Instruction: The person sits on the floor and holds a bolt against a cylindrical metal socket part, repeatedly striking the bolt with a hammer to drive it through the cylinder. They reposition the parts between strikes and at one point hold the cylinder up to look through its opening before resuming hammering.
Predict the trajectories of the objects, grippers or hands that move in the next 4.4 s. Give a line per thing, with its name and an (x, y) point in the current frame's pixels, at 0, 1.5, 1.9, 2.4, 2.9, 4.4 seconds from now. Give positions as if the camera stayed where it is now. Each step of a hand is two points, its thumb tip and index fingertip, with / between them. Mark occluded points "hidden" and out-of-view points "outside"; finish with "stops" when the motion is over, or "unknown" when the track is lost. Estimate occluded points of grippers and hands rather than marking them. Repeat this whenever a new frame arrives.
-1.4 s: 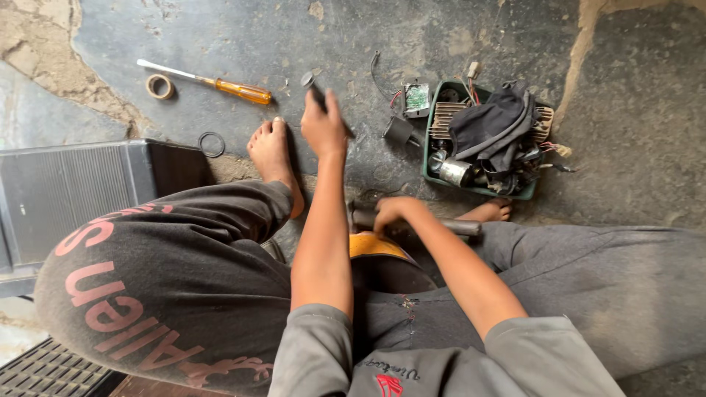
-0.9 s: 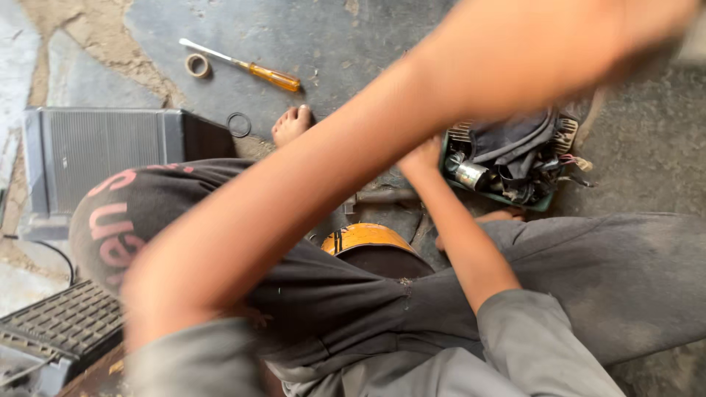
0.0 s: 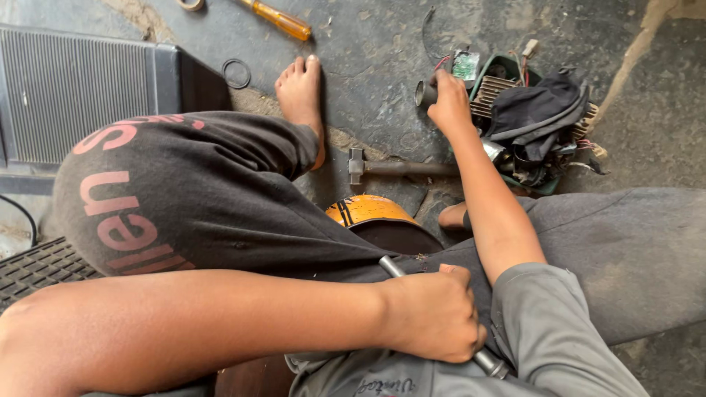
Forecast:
long steel bolt: (443, 318) (508, 310) (452, 178) (412, 83) (413, 94) (396, 104)
hammer with dark handle: (399, 169) (399, 169) (418, 185) (512, 135) (573, 150) (450, 143)
dark metal cylinder: (427, 94) (410, 112) (416, 115) (423, 119) stops
left hand: (457, 339)/(453, 319) (469, 297)/(461, 290) (437, 83)/(432, 75) (419, 85)/(409, 74) (413, 100)/(416, 84) (406, 107)/(405, 101)
right hand: (437, 102)/(433, 80) (398, 125)/(411, 117) (374, 183)/(374, 166) (486, 154)/(488, 117) (536, 139)/(570, 117) (432, 125)/(447, 110)

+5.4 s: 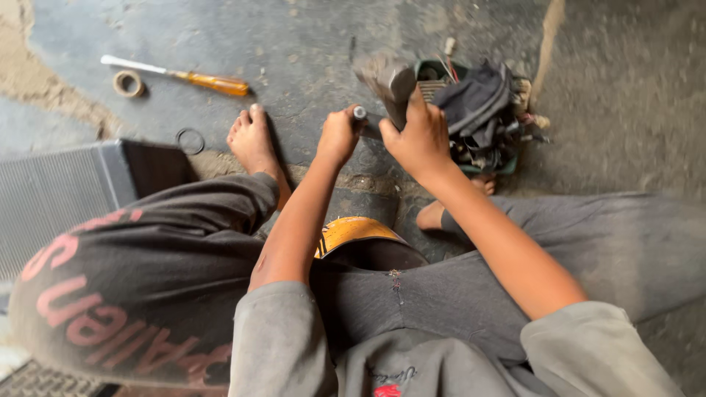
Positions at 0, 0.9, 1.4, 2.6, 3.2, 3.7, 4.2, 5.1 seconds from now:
long steel bolt: (357, 119) (362, 116) (349, 109) (351, 116) (346, 106) (352, 110) (355, 117) (263, 38)
hammer with dark handle: (408, 127) (433, 143) (427, 138) (399, 143) (410, 137) (433, 142) (425, 135) (375, 183)
left hand: (364, 121)/(361, 116) (368, 117)/(362, 112) (360, 110)/(354, 104) (362, 120)/(357, 112) (362, 108)/(350, 108) (365, 109)/(357, 110) (366, 120)/(361, 114) outside/(266, 11)
right hand: (389, 121)/(408, 95) (405, 115)/(415, 104) (399, 117)/(413, 107) (380, 129)/(394, 105) (390, 129)/(402, 108) (396, 120)/(407, 109) (391, 114)/(405, 95) (348, 184)/(351, 170)

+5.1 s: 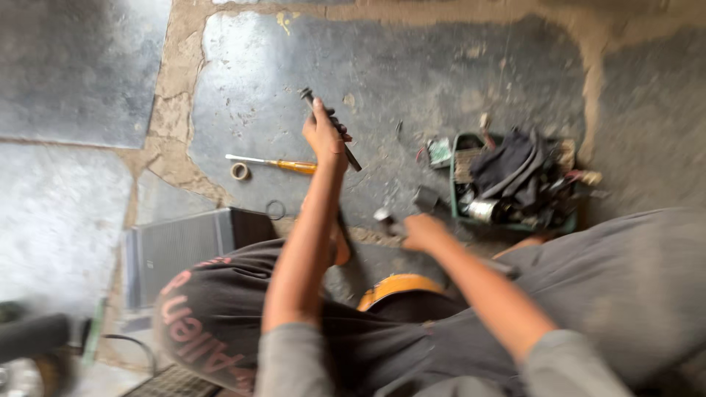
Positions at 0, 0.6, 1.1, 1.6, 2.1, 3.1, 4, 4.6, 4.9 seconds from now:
long steel bolt: (332, 130) (423, 337) (378, 311) (384, 303) (386, 283) (375, 150) (400, 171) (404, 167) (407, 164)
hammer with dark handle: (430, 239) (408, 225) (408, 225) (408, 225) (408, 225) (471, 200) (441, 184) stops
dark metal cylinder: (426, 198) (419, 194) (415, 191) (420, 176) (416, 182) stops
left hand: (321, 97)/(335, 112) (405, 341)/(404, 340) (398, 330)/(392, 329) (403, 329)/(398, 320) (420, 316)/(420, 306) (384, 153)/(374, 150) (408, 168)/(399, 164) (410, 170)/(404, 162) (412, 169)/(406, 163)
right hand: (408, 243)/(411, 231) (406, 204)/(413, 169) (420, 201)/(411, 173) (426, 191)/(423, 163) (421, 191)/(425, 160) (462, 212)/(473, 188) (439, 188)/(449, 167) (432, 186)/(440, 177) (432, 188)/(439, 179)

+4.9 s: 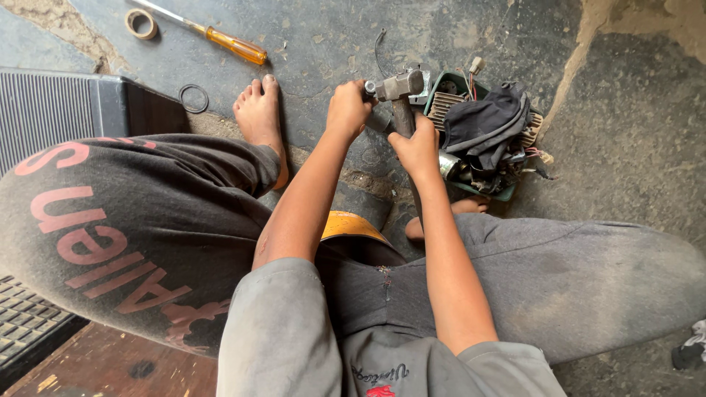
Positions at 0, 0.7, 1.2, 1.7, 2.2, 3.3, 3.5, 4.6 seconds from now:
long steel bolt: (368, 94) (363, 97) (360, 103) (359, 102) (351, 107) (392, 19) (345, 43) outside
hammer with dark handle: (408, 132) (406, 131) (434, 98) (433, 123) (407, 131) (305, 184) (329, 187) (341, 201)
left hand: (373, 101)/(367, 92) (370, 102)/(366, 93) (368, 108)/(363, 103) (367, 109)/(362, 98) (361, 114)/(347, 114) (439, 27)/(415, 1) outside outside
right hand: (393, 133)/(402, 124) (390, 134)/(401, 120) (402, 102)/(423, 79) (404, 113)/(424, 100) (384, 140)/(406, 120) (297, 153)/(292, 114) (316, 139)/(320, 122) (370, 139)/(377, 101)

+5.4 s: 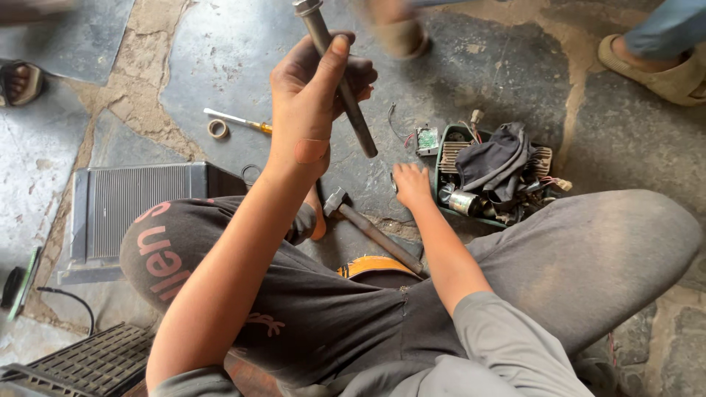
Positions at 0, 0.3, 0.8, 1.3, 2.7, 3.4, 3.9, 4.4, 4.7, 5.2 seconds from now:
long steel bolt: (339, 77) (354, 78) (357, 77) (349, 70) hidden hidden hidden hidden (413, 95) (396, 82)
hammer with dark handle: (370, 229) (370, 229) (370, 229) (370, 229) (370, 229) (370, 229) (370, 229) (365, 232) (378, 232) (388, 135)
left hand: (340, 41)/(351, 40) (360, 45)/(369, 42) (365, 48)/(374, 47) (364, 48)/(370, 41) (409, 82)/(398, 85) unknown
right hand: (401, 185)/(395, 167) (398, 192)/(400, 171) (398, 185)/(394, 161) (359, 204)/(369, 191) (378, 201)/(382, 183) (412, 191)/(408, 165) (406, 191)/(418, 161) (356, 229)/(363, 197) (367, 227)/(374, 199) (418, 93)/(435, 93)

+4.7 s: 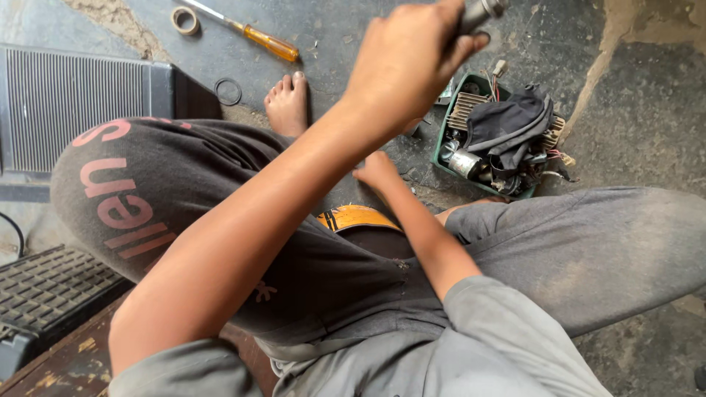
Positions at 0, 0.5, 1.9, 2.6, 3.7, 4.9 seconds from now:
long steel bolt: (463, 24) (434, 3) (391, 94) (395, 108) (387, 103) hidden
hammer with dark handle: (381, 185) (440, 75) (453, 156) (444, 130) (471, 129) (372, 155)
left hand: (485, 34)/(458, 24) (440, 27)/(417, 22) (404, 94)/(392, 87) (399, 112)/(400, 102) (397, 104)/(387, 101) unknown
right hand: (351, 171)/(361, 141) (446, 23)/(463, 28) (441, 134)/(450, 129) (417, 133)/(427, 132) (438, 121)/(444, 124) (345, 167)/(353, 147)

